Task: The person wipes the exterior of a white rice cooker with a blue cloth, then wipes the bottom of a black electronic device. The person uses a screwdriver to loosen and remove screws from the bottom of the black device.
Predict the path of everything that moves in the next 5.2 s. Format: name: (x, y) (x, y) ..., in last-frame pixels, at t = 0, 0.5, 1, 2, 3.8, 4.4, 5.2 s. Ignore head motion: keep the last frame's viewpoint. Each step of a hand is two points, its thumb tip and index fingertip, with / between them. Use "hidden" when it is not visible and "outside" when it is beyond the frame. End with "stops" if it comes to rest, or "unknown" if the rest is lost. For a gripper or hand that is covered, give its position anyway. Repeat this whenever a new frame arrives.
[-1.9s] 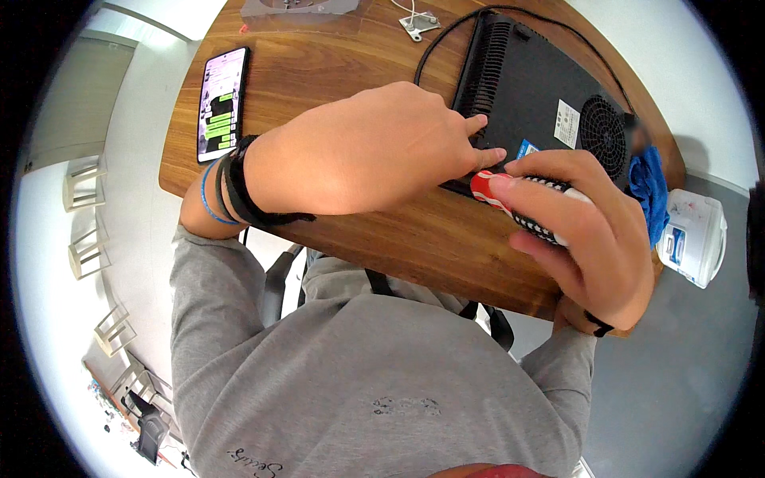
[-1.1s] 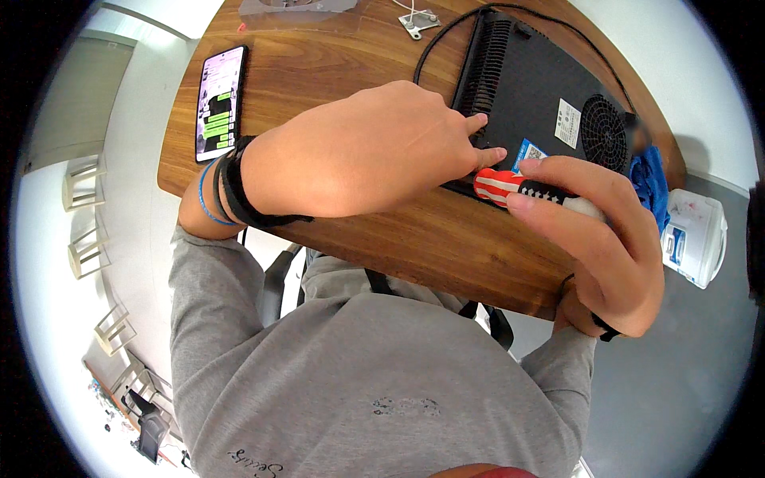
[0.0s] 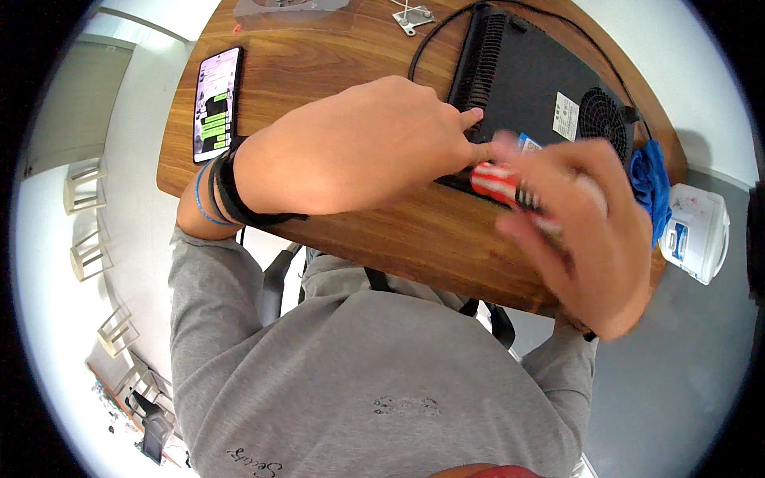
stars-and-stripes screwdriver: (516, 189) (525, 216) (528, 189) (540, 177) (523, 177) (523, 189) (516, 198)
left hand: (418, 151)/(481, 143) (435, 149)/(480, 142) (433, 145)/(484, 138) (434, 147)/(478, 139) (444, 152)/(474, 139) stops
right hand: (509, 224)/(510, 172) (520, 274)/(530, 240) (516, 219)/(545, 160) (544, 194)/(564, 147) (565, 214)/(541, 183) (557, 220)/(555, 201) (508, 261)/(541, 237)

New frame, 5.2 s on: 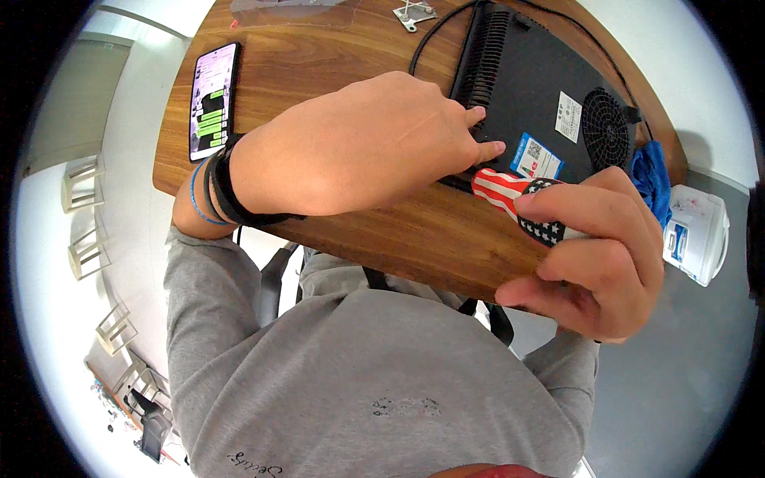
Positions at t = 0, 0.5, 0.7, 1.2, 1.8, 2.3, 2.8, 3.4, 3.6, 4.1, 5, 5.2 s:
stars-and-stripes screwdriver: (519, 200) (523, 190) (529, 193) (523, 203) (534, 202) (530, 208) (537, 222) (576, 221) (576, 221) (577, 219) (427, 197) (422, 187)
left hand: (440, 149)/(480, 137) (436, 147)/(478, 137) (436, 145)/(482, 136) (445, 149)/(484, 138) (443, 149)/(483, 138) (441, 151)/(481, 139) (441, 148)/(484, 139) (443, 155)/(446, 119) (450, 141)/(444, 117) (445, 123)/(441, 114) (411, 132)/(408, 126) (412, 108)/(411, 100)
right hand: (510, 263)/(544, 240) (535, 215)/(544, 163) (519, 228)/(542, 162) (508, 252)/(536, 220) (513, 249)/(545, 171) (522, 252)/(538, 241) (528, 267)/(551, 265) (556, 250)/(593, 284) (556, 252)/(594, 289) (553, 253)/(597, 283) (457, 223)/(452, 206) (454, 215)/(443, 195)

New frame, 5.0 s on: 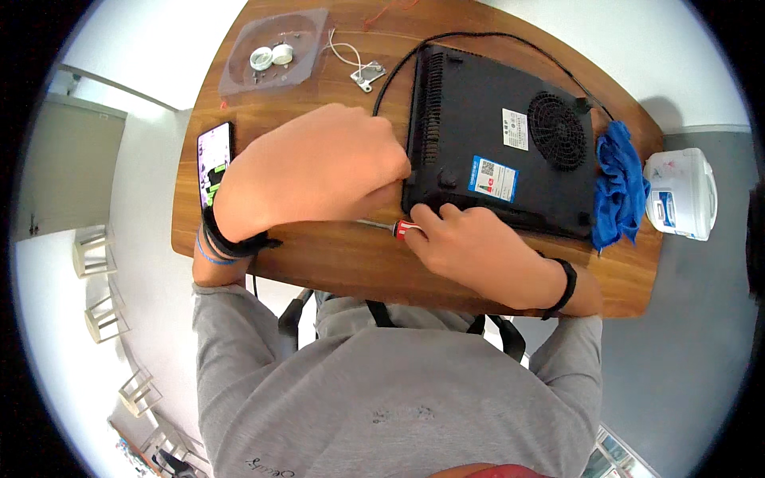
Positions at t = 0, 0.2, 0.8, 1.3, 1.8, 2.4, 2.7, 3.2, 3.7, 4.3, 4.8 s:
stars-and-stripes screwdriver: (406, 231) (402, 223) (398, 223) (398, 223) (398, 223) (401, 223) (398, 220) (381, 216) (387, 221) (562, 229) (636, 229)
clear plastic tray: (275, 55) (275, 55) (275, 55) (304, 73) (301, 73) (294, 82) stops
white round knob: (261, 59) (261, 59) hidden hidden hidden (394, 144) (448, 139) (524, 52) (561, 75) stops
white round knob: (282, 54) (282, 54) hidden hidden hidden (384, 156) (475, 132) (562, 118) (604, 115) stops
left hand: (376, 179)/(374, 175) (374, 160)/(372, 153) (347, 65)/(350, 64) (319, 73)/(338, 40) (295, 99)/(304, 82) (393, 163)/(408, 132) (456, 160)/(461, 131) (525, 56)/(523, 43) (495, 115)/(520, 88) (449, 205)/(466, 130) (404, 151)/(429, 114)
right hand: (436, 247)/(429, 234) (434, 242)/(421, 227) (436, 236)/(418, 224) (436, 236)/(418, 223) (436, 236)/(417, 222) (431, 249)/(413, 234) (428, 244)/(408, 232) (412, 234)/(397, 226) (416, 248)/(393, 234) (576, 252)/(577, 205) (639, 225)/(661, 203)

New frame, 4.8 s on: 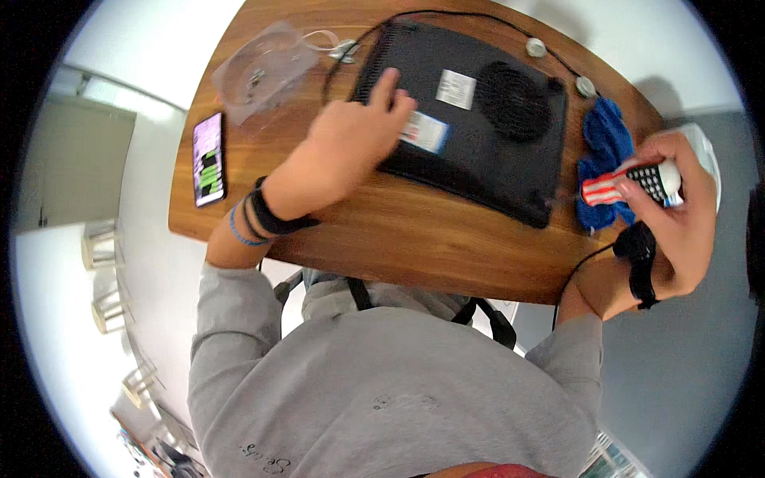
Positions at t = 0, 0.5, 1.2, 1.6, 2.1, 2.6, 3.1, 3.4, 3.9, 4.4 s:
stars-and-stripes screwdriver: (616, 188) (605, 190) (580, 212) (579, 222) (584, 227) (585, 224) (580, 223) (584, 228) (583, 219) (594, 213)
left hand: (374, 130)/(396, 94) (429, 175)/(480, 151) (426, 177)/(471, 150) (453, 185)/(496, 153) (458, 175)/(496, 154) (457, 178)/(496, 154) (459, 176)/(497, 153) stops
right hand: (619, 183)/(641, 156) (601, 201)/(619, 181) (580, 220)/(597, 200) (584, 234)/(602, 218) (599, 238)/(613, 224) (590, 221)/(599, 195) (586, 250)/(596, 224) (602, 242)/(610, 219) (592, 236)/(600, 211) (605, 218)/(616, 204)

